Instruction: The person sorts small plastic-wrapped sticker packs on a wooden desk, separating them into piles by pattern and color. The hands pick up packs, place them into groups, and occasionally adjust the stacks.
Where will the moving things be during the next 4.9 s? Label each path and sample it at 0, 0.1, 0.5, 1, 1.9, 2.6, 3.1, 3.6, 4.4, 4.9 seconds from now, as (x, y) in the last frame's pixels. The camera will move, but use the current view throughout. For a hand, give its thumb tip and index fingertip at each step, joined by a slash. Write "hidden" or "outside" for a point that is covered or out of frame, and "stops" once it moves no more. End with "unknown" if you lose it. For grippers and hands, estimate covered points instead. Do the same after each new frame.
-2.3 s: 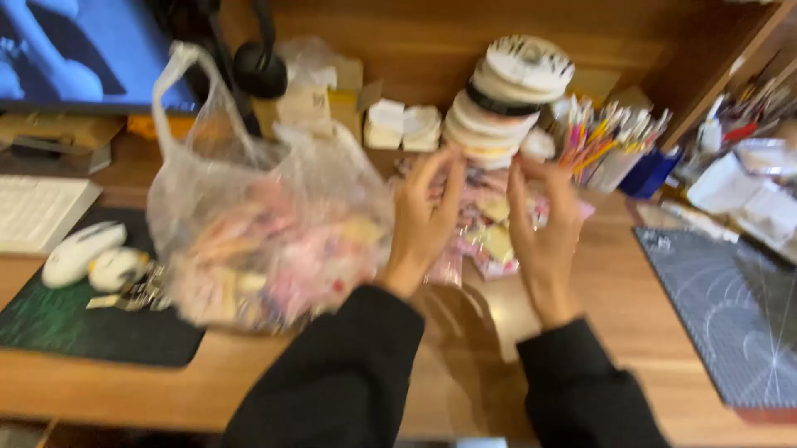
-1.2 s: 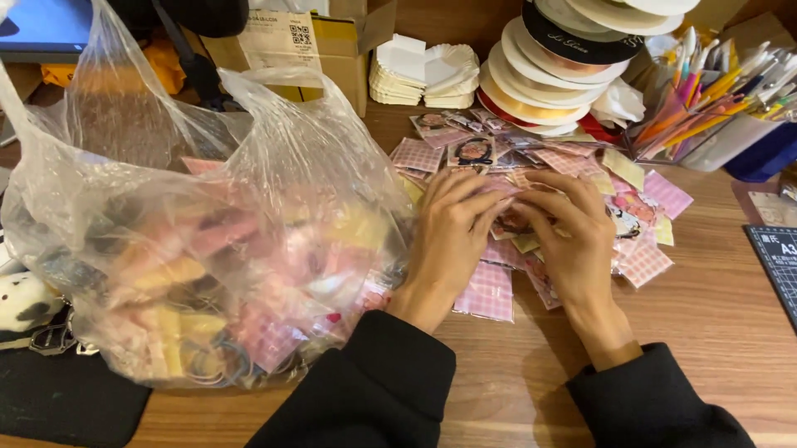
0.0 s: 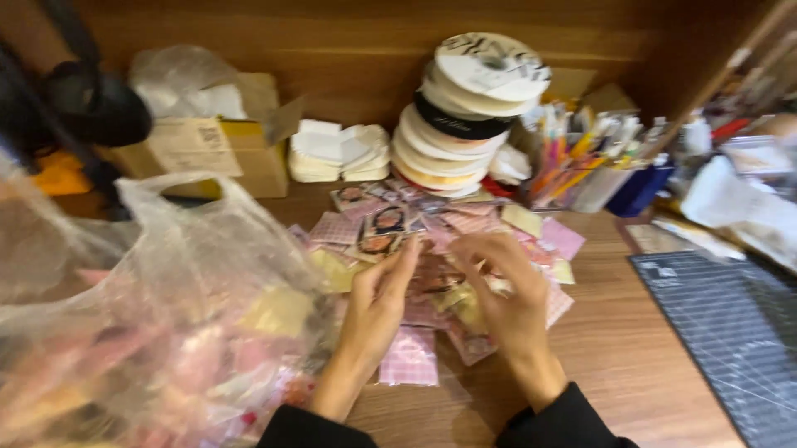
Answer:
pink cartoon pack: (438, 268) (509, 230) (638, 283) (679, 289) stops
white cartoon pack with black loop: hidden hidden hidden (557, 302) (597, 249) (732, 251) (637, 299) stops
clear-wrapped pink pack: hidden hidden hidden hidden hidden hidden (539, 246) (654, 258) hidden hidden
yellow gingham pack: hidden hidden hidden hidden hidden hidden hidden (559, 301) (602, 287) hidden
orange flower pack: hidden hidden hidden hidden hidden hidden hidden (520, 247) (527, 231) (572, 230)
pink gingham pack: hidden hidden hidden hidden hidden hidden hidden hidden (532, 260) (574, 259)
left hand: (416, 247)/(426, 236) (433, 264)/(443, 260) (480, 288)/(480, 292) (554, 315)/(550, 272) (582, 245)/(581, 248) (695, 229)/(696, 219) (668, 251)/(659, 229) (528, 266)/(518, 231) (526, 248)/(521, 211) (580, 251)/(564, 218)
right hand: (458, 257)/(453, 249) (538, 228)/(540, 219) (645, 259)/(659, 243) (559, 255)/(558, 244) (553, 267)/(556, 261) (574, 254)/(564, 229) (593, 234)/(574, 217) (657, 247)/(676, 236) (597, 275)/(606, 256) (647, 232)/(650, 230)

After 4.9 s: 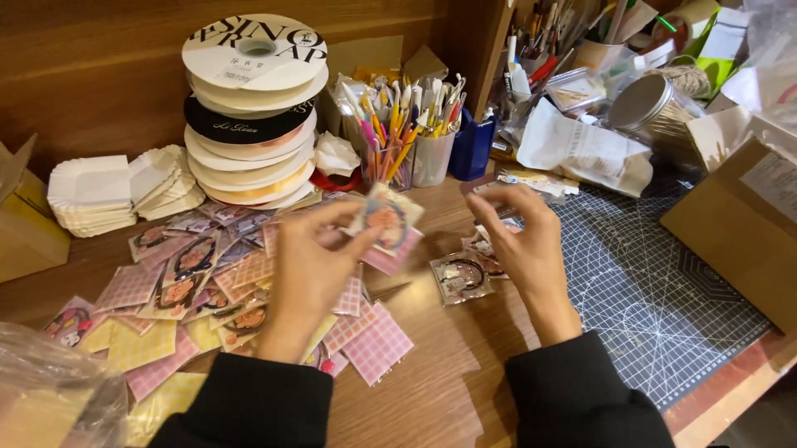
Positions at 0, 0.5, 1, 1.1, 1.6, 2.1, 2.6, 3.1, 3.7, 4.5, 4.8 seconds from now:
orange flower pack: (386, 221) (493, 205) hidden hidden hidden hidden hidden hidden hidden hidden hidden
pink gingham pack: (396, 253) (423, 255) (427, 226) (457, 202) (499, 223) hidden hidden hidden hidden hidden hidden
peach gingham pack: hidden hidden hidden hidden (353, 287) (426, 214) (488, 222) hidden hidden hidden hidden
pink gingham pack: (376, 342) (376, 342) (376, 342) (376, 342) (376, 342) (376, 342) (403, 301) (490, 233) hidden hidden hidden
peach gingham pack: (350, 326) (350, 326) (350, 326) (350, 326) (350, 326) (350, 326) (356, 318) (362, 310) (428, 220) hidden hidden
pale pink cartoon pack: hidden hidden hidden hidden hidden hidden hidden hidden (364, 312) (435, 208) (482, 219)
left hand: (398, 242)/(376, 210) (415, 261)/(406, 222) (420, 236)/(409, 218) (430, 248)/(414, 218) (355, 319)/(356, 271) (418, 266)/(400, 207) (404, 310)/(391, 290) (367, 353)/(360, 301) (413, 245)/(399, 222) (435, 241)/(407, 212) (366, 240)/(358, 219)
right hand: (467, 201)/(472, 197) (494, 182)/(504, 174) (432, 231)/(437, 203) (456, 209)/(472, 183) (472, 200)/(486, 209) (464, 203)/(471, 187) (477, 190)/(473, 204) (526, 234)/(505, 228) (446, 223)/(440, 216) (460, 207)/(462, 192) (530, 251)/(497, 230)

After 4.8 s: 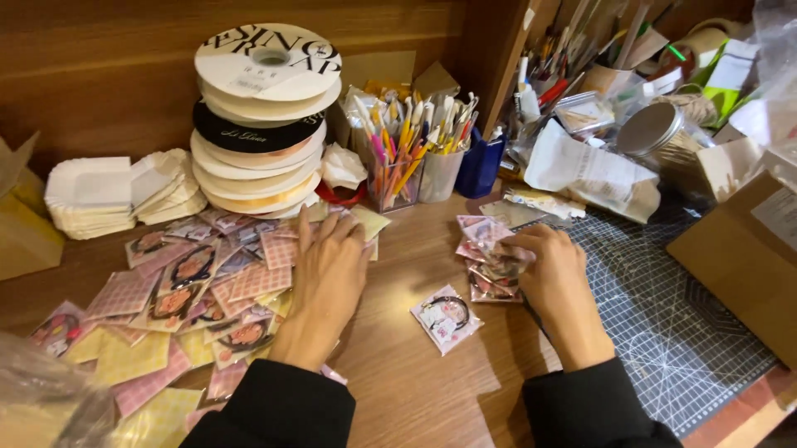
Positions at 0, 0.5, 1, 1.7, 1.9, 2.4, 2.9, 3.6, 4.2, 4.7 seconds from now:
lilac cartoon pack: hidden (352, 218) (428, 243) hidden hidden hidden hidden hidden hidden hidden
peach gingham pack: hidden hidden hidden (423, 238) (465, 214) (482, 229) hidden hidden hidden hidden
clear-wrapped pink pack: hidden hidden hidden hidden hidden (355, 241) (388, 230) (501, 224) hidden hidden
yellow gingham flower pack: hidden hidden hidden hidden hidden hidden hidden (383, 229) (450, 245) (494, 243)
left hand: (369, 252)/(363, 231) (383, 255)/(373, 246) (424, 238)/(423, 234) (425, 229)/(420, 202) (415, 246)/(406, 210) (365, 252)/(361, 235) (404, 241)/(402, 214) (397, 261)/(377, 235) (449, 246)/(452, 246) (325, 252)/(325, 242)
right hand: (535, 271)/(502, 248) (457, 250)/(446, 226) (421, 254)/(423, 232) (445, 233)/(451, 203) (480, 216)/(482, 206) (479, 238)/(503, 242) (425, 243)/(427, 211) (519, 223)/(523, 217) (440, 238)/(449, 206) (487, 218)/(502, 198)

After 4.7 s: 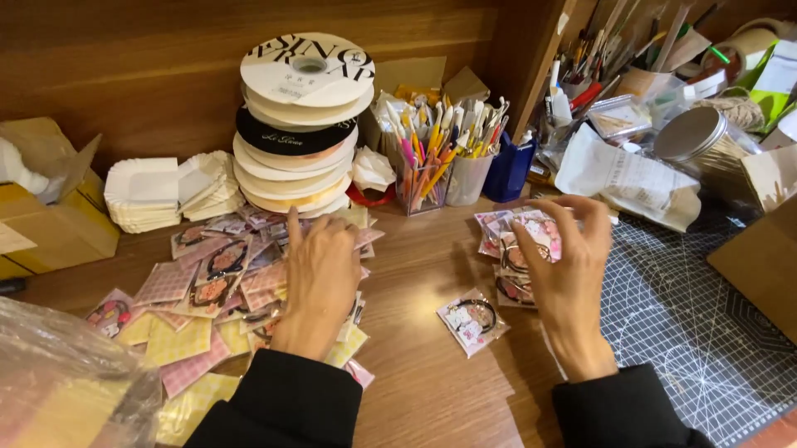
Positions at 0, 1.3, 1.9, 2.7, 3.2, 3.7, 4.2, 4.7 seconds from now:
orange flower pack: hidden (506, 242) (481, 264) (481, 264) (481, 264) (481, 264) (481, 264) hidden
peach gingham pack: hidden (436, 277) (545, 196) hidden hidden hidden hidden hidden
pink gingham pack: hidden hidden (448, 263) (530, 237) hidden hidden hidden hidden
pale bunny pack: hidden (412, 228) (409, 230) (432, 240) (506, 224) hidden hidden hidden
white cartoon pack with black loop: hidden (434, 344) (434, 344) (434, 344) (438, 349) (456, 269) (483, 257) hidden
lilac cartoon pack: hidden hidden (381, 225) (381, 225) (381, 225) (381, 225) (387, 232) (469, 244)
left hand: (355, 252)/(356, 243) (444, 273)/(403, 255) (449, 266)/(424, 243) (440, 231)/(426, 247) (446, 346)/(429, 283) (452, 277)/(432, 265) (369, 260)/(371, 227) (432, 268)/(459, 224)
right hand: (516, 224)/(532, 204) (516, 225)/(521, 222) (551, 198)/(563, 195) (500, 245)/(525, 251) (528, 206)/(535, 199) (455, 278)/(455, 253) (496, 239)/(512, 208) (472, 254)/(491, 210)

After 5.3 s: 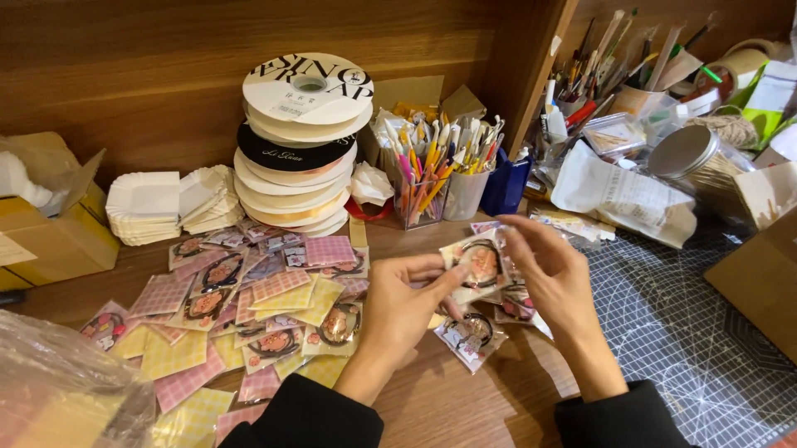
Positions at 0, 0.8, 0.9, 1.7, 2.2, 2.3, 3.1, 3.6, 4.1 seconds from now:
orange flower pack: (477, 264) (495, 264) (499, 264) hidden hidden hidden hidden hidden hidden
small bunch of pink packs: hidden hidden hidden (486, 248) (508, 230) (489, 243) (503, 255) hidden hidden
left hand: (470, 270)/(464, 259) (349, 286)/(341, 279) (339, 280)/(336, 273) (431, 280)/(433, 249) (477, 265)/(458, 246) (481, 274)/(468, 264) (343, 263)/(339, 248) (298, 331)/(292, 273) (278, 359)/(280, 304)
right hand: (500, 230)/(498, 212) (477, 249)/(480, 234) (477, 246)/(476, 233) (496, 240)/(501, 222) (523, 222)/(531, 205) (506, 224)/(507, 213) (478, 251)/(487, 241) (323, 287)/(349, 275) (284, 321)/(314, 297)

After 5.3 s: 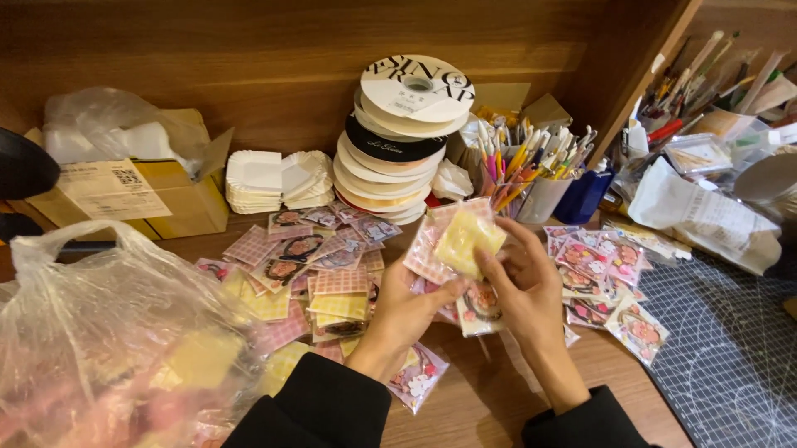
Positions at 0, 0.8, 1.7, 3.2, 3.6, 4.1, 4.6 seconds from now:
bunch of pink and yellow packs: (451, 249) (471, 273) (474, 279) (474, 302) (479, 303) (472, 292) hidden
left hand: (476, 298)/(452, 257) (477, 310)/(459, 275) (490, 299)/(470, 275) (495, 312)/(486, 302) (491, 326)/(474, 268) (453, 285)/(447, 246) (449, 256)/(445, 232)
right hand: (482, 254)/(500, 214) (558, 248)/(558, 244) (543, 257)/(555, 278) (485, 297)/(486, 272) (489, 306)/(491, 284) (530, 248)/(527, 257) (534, 269)/(543, 250)

